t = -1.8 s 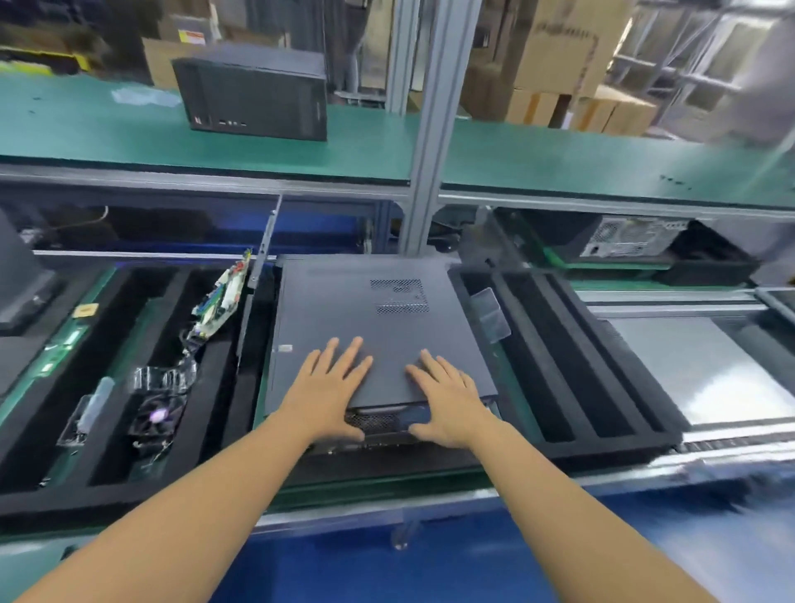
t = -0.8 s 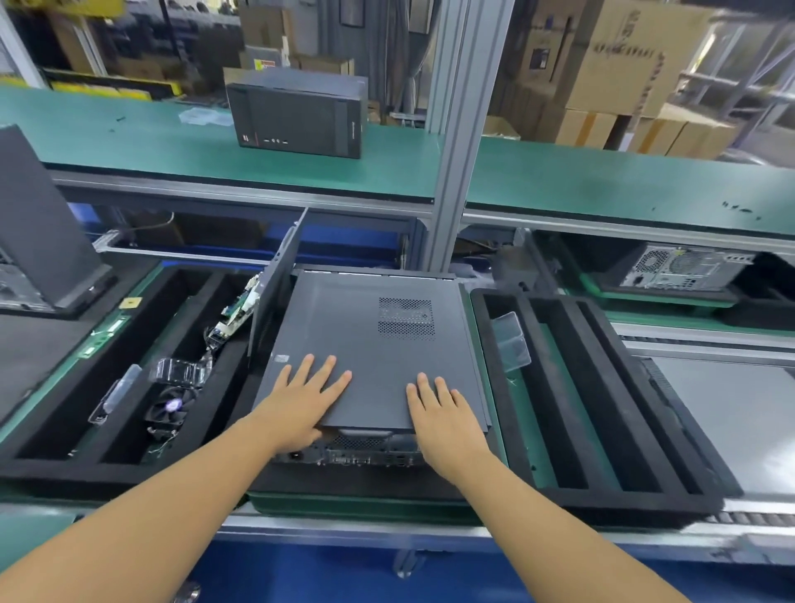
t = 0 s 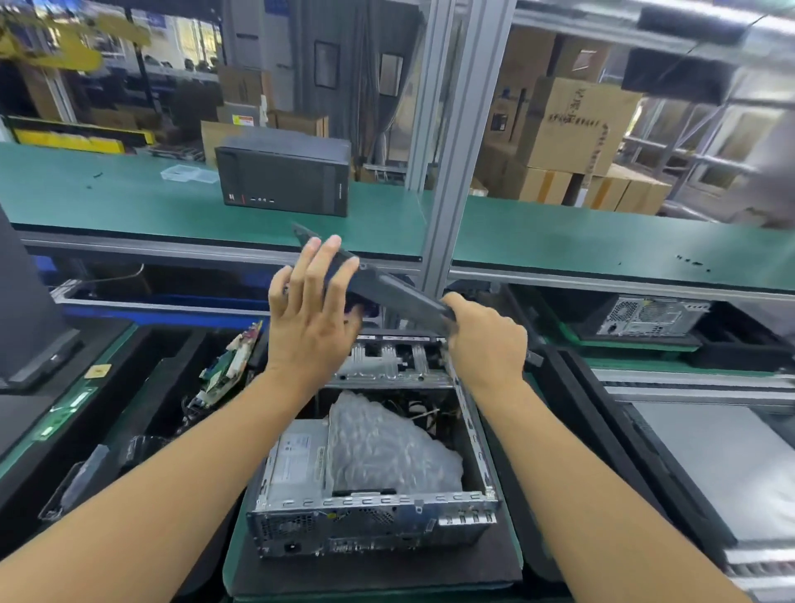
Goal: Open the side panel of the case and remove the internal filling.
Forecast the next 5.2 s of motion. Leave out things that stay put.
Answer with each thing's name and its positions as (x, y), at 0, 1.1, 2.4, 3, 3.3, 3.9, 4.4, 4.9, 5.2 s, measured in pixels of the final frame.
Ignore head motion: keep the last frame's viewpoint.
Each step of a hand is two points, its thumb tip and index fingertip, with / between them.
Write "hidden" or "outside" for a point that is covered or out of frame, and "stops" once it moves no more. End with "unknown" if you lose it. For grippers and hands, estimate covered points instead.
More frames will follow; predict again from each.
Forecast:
dark gray case side panel: (391, 295) (617, 333) (630, 357) (659, 342) (626, 363) stops
translucent white packing wrap: (388, 450) (388, 450) (388, 450) (388, 450) (388, 450) (388, 450) (360, 444) (390, 381) (395, 383)
left hand: (351, 306)/(345, 264) (534, 378)/(548, 383) (554, 372)/(565, 376) (529, 363)/(543, 366) (496, 350)/(515, 350) (354, 401)/(368, 404) (349, 412)/(351, 395) (345, 344)/(366, 362) (361, 347)/(381, 366)
right hand: (465, 323)/(448, 310) (685, 354)/(678, 336) (669, 349)/(662, 344) (611, 333)/(606, 325) (556, 333)/(544, 328) (398, 390)/(387, 389) (373, 477)/(379, 412) (408, 344)/(407, 334) (415, 354)/(421, 345)

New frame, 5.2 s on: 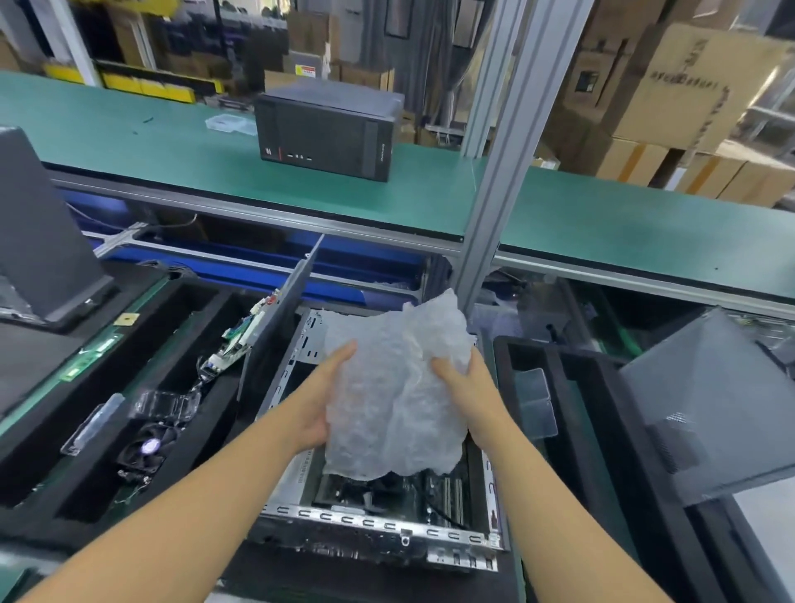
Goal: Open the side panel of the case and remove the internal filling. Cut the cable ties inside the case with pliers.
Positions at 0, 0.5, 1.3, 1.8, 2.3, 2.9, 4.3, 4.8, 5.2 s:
translucent white packing wrap: (397, 392) (340, 394) outside outside outside outside stops
left hand: (365, 343)/(389, 365) (369, 368)/(354, 360) outside outside outside outside (332, 426)/(342, 432) (364, 455)/(355, 461) (387, 442)/(383, 428)
right hand: (431, 357)/(441, 346) (346, 434)/(321, 380) outside outside outside outside (383, 447)/(362, 448) (404, 494)/(410, 501) (414, 475)/(430, 497)

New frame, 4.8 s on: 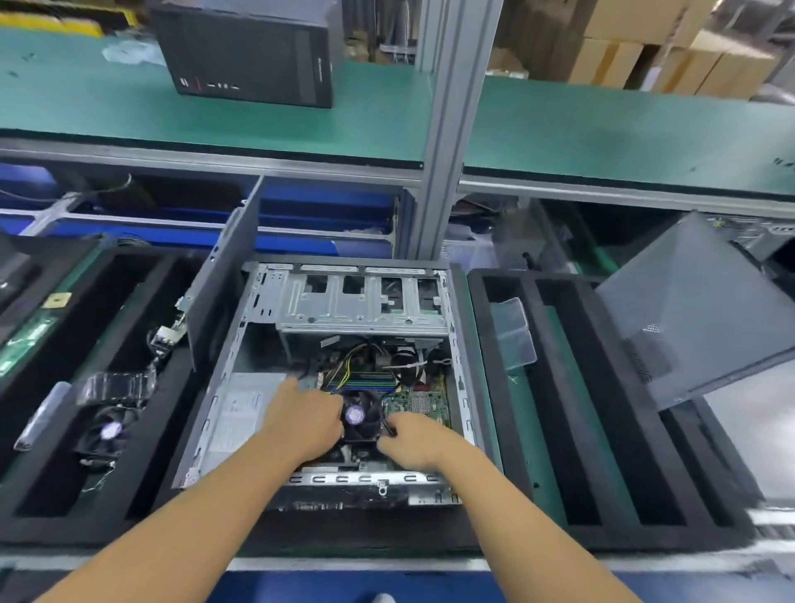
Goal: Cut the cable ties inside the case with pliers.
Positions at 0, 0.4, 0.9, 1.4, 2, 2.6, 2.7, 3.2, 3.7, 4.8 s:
left hand: (334, 410)/(327, 417) (359, 393)/(355, 379) (412, 369)/(416, 366) (344, 334)/(357, 341) (61, 457)/(69, 455) outside outside outside outside outside
right hand: (381, 442)/(388, 447) (390, 422)/(407, 442) (410, 371)/(415, 380) (357, 360)/(343, 381) (103, 474)/(64, 481) outside outside outside outside outside

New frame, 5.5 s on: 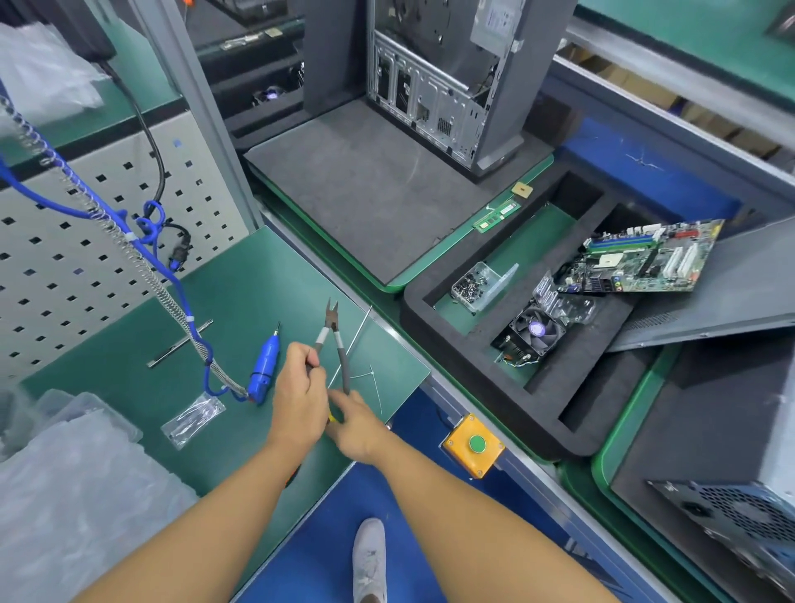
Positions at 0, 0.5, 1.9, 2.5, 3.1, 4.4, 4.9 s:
gray-handled cutting pliers: (330, 344) (457, 352) outside outside outside outside outside
long orange-and-black screwdriver: (342, 367) (329, 404) stops
left hand: (315, 372)/(318, 368) (440, 377)/(442, 377) outside outside outside outside outside
right hand: (331, 422)/(316, 397) (444, 355)/(450, 345) outside outside outside outside outside

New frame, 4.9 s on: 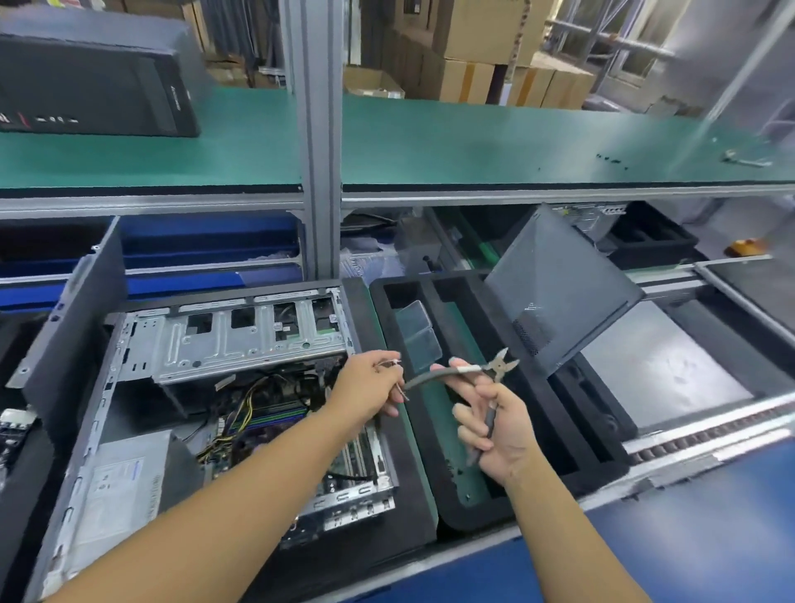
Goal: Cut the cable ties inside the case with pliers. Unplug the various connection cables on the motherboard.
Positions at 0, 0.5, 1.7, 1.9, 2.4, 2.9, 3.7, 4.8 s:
gray-handled cutting pliers: (475, 385) (516, 390) outside outside outside outside outside hidden
left hand: (393, 370)/(400, 355) (426, 338)/(434, 352) outside outside outside outside outside (260, 396)/(276, 392)
right hand: (470, 390)/(447, 364) (505, 401)/(486, 377) outside outside outside outside outside (302, 400)/(308, 396)

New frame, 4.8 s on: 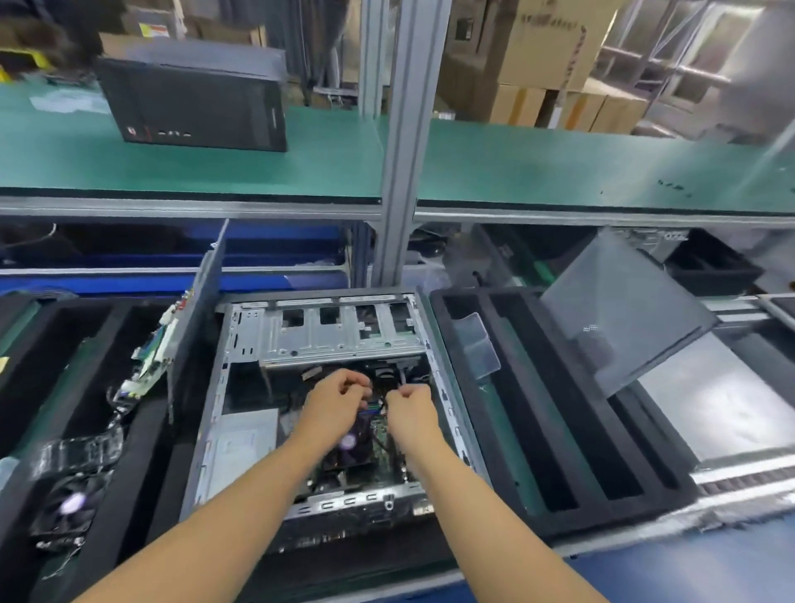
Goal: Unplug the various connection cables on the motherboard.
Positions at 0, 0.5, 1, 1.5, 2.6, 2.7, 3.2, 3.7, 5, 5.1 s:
black motherboard connection cable: hidden (390, 448) (389, 400) (383, 422) (382, 417) (379, 416) (375, 404) (374, 386) (395, 397) (394, 398)
left hand: (354, 387)/(370, 384) (370, 389)/(383, 387) (383, 391)/(396, 388) (374, 390)/(378, 401) (376, 388)/(385, 395) (372, 387)/(380, 397) (365, 417)/(374, 380) (347, 391)/(353, 378) (378, 402)/(383, 396) (377, 400)/(382, 399)
right hand: (392, 394)/(396, 391) (404, 371)/(401, 383) (396, 391)/(387, 407) (405, 362)/(401, 373) (400, 403)/(417, 421) (388, 413)/(413, 427) (375, 423)/(356, 437) (397, 415)/(405, 415) (409, 398)/(404, 404) (410, 398)/(405, 403)

